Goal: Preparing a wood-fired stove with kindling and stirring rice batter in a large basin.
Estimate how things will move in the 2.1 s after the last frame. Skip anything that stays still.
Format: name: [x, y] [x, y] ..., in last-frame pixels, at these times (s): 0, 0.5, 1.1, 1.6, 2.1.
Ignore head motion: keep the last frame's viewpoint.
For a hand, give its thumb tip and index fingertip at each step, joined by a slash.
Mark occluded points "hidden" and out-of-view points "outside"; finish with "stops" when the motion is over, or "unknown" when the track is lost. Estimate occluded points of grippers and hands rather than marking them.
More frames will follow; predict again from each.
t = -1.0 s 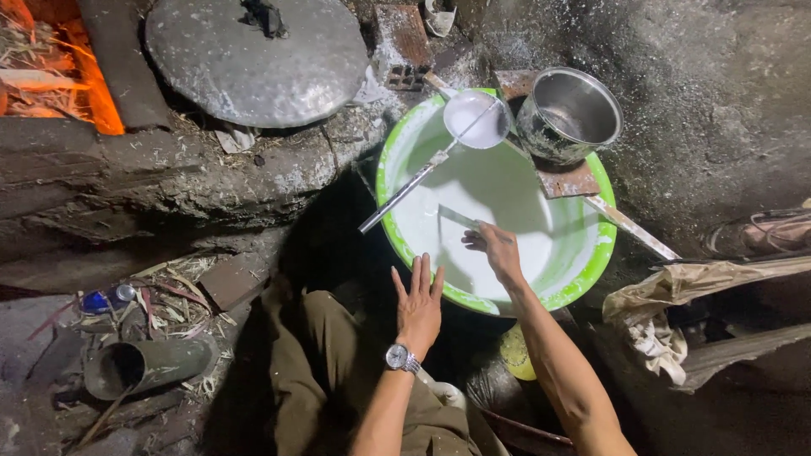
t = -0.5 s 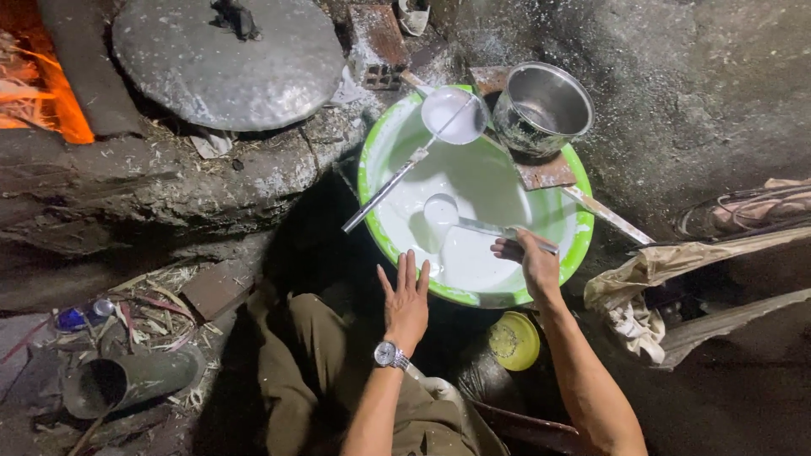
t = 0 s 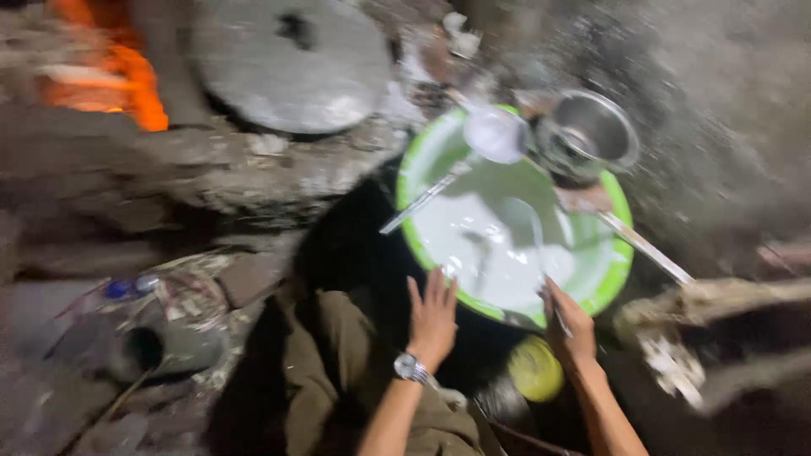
metal stirring ladle coated in batter: [539, 260] [529, 301] [506, 288] hidden hidden
left hand: [457, 326]/[455, 279] [431, 375]/[421, 333] [355, 394]/[338, 369] outside [166, 415]/[151, 401]
right hand: [547, 301]/[546, 279] [559, 287]/[553, 288] [372, 360]/[372, 362] [240, 423]/[240, 420] [329, 332]/[332, 321]

